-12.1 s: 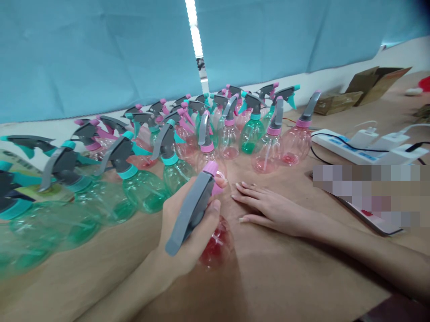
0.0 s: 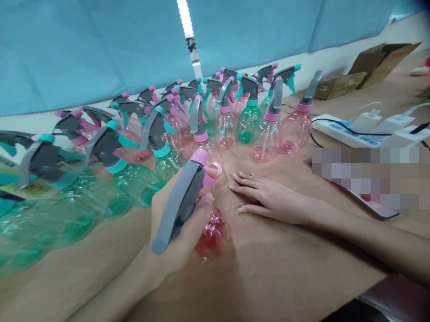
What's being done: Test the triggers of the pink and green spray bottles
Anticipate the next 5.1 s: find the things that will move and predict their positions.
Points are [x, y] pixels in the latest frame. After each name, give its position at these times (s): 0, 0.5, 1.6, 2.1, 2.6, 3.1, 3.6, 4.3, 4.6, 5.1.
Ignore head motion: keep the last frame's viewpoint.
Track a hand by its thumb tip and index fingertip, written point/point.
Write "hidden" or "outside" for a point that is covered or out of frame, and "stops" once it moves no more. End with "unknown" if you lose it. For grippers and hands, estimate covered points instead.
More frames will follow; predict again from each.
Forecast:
pink spray bottle with grey head: [199, 211] [199, 211] hidden [200, 215] [201, 212] [201, 212] [208, 217] [243, 201] [267, 175] [241, 147]

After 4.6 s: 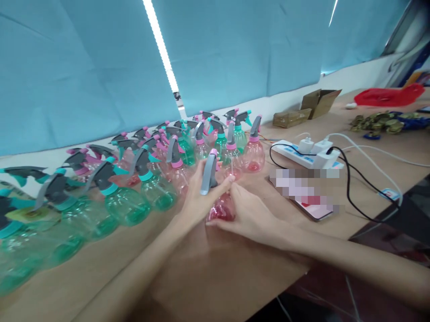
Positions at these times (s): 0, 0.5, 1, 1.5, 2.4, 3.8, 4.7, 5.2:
pink spray bottle with grey head: [216, 192] [209, 172] [205, 164] stops
pink spray bottle with grey head: [232, 153] [232, 153] [232, 153] [231, 157] [220, 211] [159, 228] stops
left hand: [230, 177]/[220, 161] [203, 226]/[202, 213] [204, 227]/[208, 221] [204, 226]/[207, 221] [228, 208]/[215, 183] [166, 213]/[167, 211] [170, 208]/[167, 213] [169, 212]/[165, 216]
right hand: [210, 223]/[215, 187] [212, 185]/[216, 171] [206, 175]/[212, 161] [232, 164]/[241, 150] [209, 243]/[217, 211] [201, 227]/[198, 211] stops

